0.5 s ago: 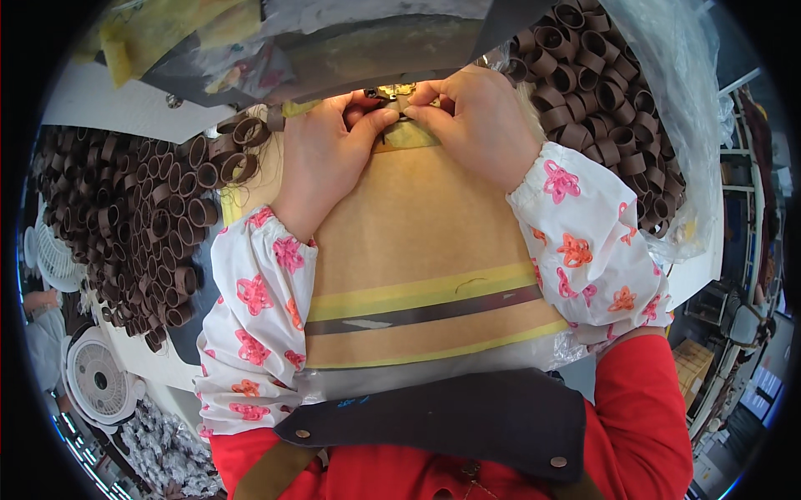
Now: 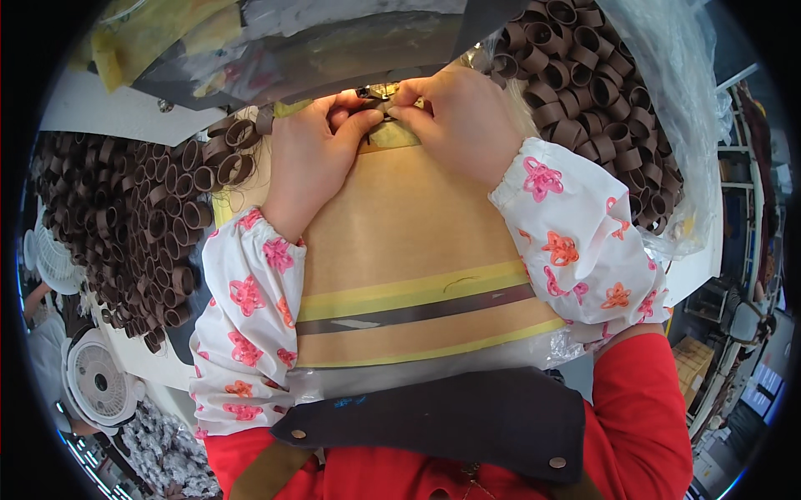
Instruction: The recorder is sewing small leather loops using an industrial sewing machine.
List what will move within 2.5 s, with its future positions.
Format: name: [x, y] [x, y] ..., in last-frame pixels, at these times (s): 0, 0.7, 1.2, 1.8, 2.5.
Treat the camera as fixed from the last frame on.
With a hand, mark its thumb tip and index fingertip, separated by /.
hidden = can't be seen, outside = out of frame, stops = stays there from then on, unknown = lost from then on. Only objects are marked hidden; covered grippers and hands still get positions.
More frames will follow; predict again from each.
small brown leather loop: [383, 109] [401, 149] [393, 130] [383, 109] [387, 112]
left hand: [370, 113]/[357, 108] [393, 171]/[377, 160] [399, 140]/[393, 147] [380, 125]/[364, 113] [375, 114]/[357, 106]
right hand: [408, 109]/[418, 108] [421, 162]/[430, 144] [400, 208]/[388, 206] [408, 113]/[410, 103] [416, 110]/[422, 105]

